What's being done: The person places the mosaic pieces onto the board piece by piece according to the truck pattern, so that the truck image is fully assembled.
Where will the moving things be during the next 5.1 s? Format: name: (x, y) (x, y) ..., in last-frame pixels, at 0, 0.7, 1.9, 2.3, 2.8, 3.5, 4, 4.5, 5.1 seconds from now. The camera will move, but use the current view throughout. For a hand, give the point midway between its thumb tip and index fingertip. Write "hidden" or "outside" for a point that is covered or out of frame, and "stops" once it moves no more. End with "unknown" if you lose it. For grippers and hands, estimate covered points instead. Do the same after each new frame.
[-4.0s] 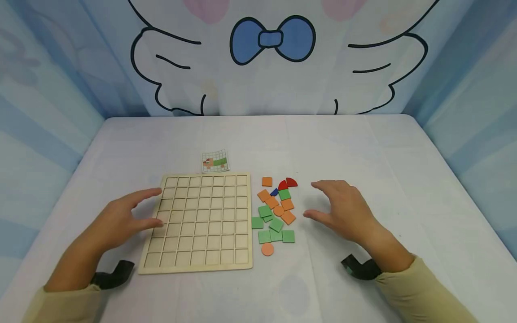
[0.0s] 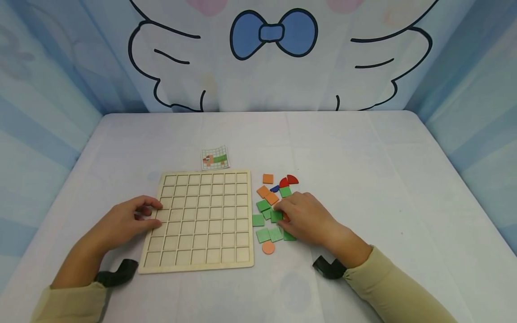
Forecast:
green square tile: (276, 216) (266, 219) (244, 224) stops
right hand: (278, 216) (269, 220) (248, 223) (246, 223) (246, 224) (266, 211) (265, 204) (262, 205) (265, 212)

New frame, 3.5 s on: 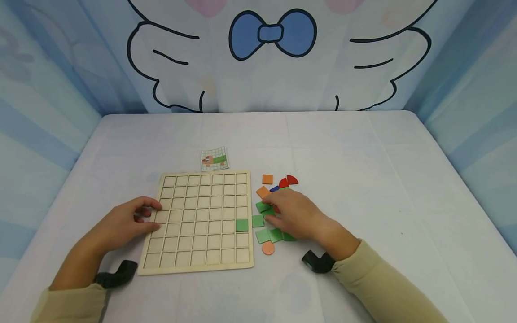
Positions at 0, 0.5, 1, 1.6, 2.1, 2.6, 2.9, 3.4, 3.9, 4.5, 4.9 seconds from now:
green square tile: (263, 206) (263, 206) (262, 206) (262, 212) (262, 212) (254, 214) (245, 218) (237, 225) (235, 227) (231, 228) (230, 227)
right hand: (266, 212) (265, 204) (262, 205) (265, 212) (264, 211) (257, 213) (247, 218) (239, 223) (237, 224) (234, 225) (232, 224)

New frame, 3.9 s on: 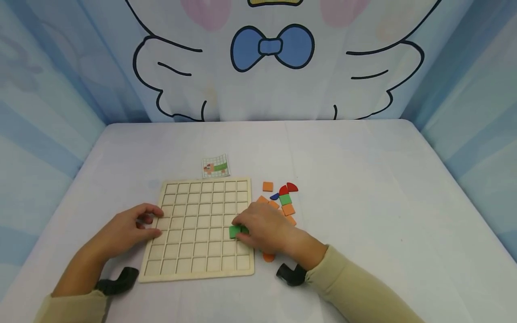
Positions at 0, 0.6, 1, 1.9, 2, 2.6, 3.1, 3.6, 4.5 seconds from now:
right hand: (238, 230) (234, 231) (232, 230) (230, 232) (231, 232) (230, 232) (256, 222) (273, 220) (271, 222)

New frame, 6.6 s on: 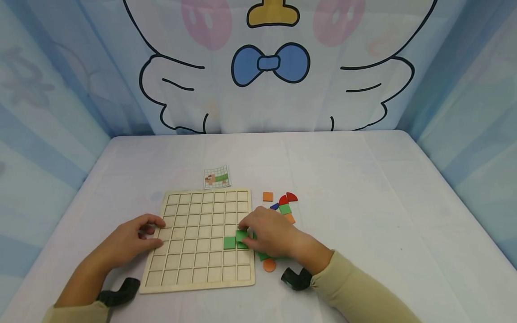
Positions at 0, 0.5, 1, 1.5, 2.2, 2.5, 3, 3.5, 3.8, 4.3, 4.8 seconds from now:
green square tile: (242, 236) (227, 242) (220, 243) (216, 244) stops
right hand: (243, 235) (228, 239) (221, 241) (218, 242) (220, 240) (237, 232) (270, 229) (287, 240) (290, 244) (290, 249) (288, 250)

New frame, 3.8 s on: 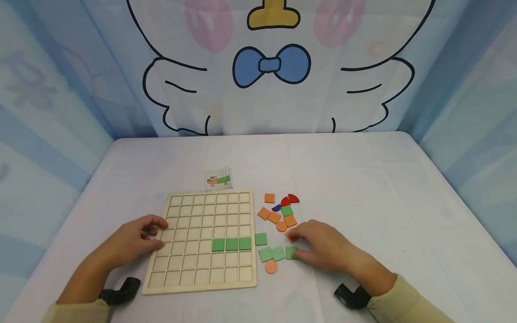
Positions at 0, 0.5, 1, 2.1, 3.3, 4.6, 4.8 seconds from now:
green square tile: (292, 253) (291, 252) (291, 251) (292, 247) (243, 231) (208, 239) (208, 240)
right hand: (292, 244) (292, 249) (291, 251) (294, 246) (246, 228) (211, 236) (210, 237)

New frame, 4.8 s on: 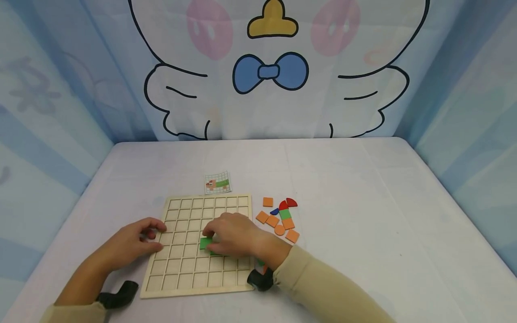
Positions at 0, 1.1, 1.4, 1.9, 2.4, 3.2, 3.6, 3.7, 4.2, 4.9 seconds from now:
right hand: (208, 240) (205, 245) (204, 245) (206, 245) (215, 237) (264, 221) (276, 221) (280, 220) (289, 217) (296, 212)

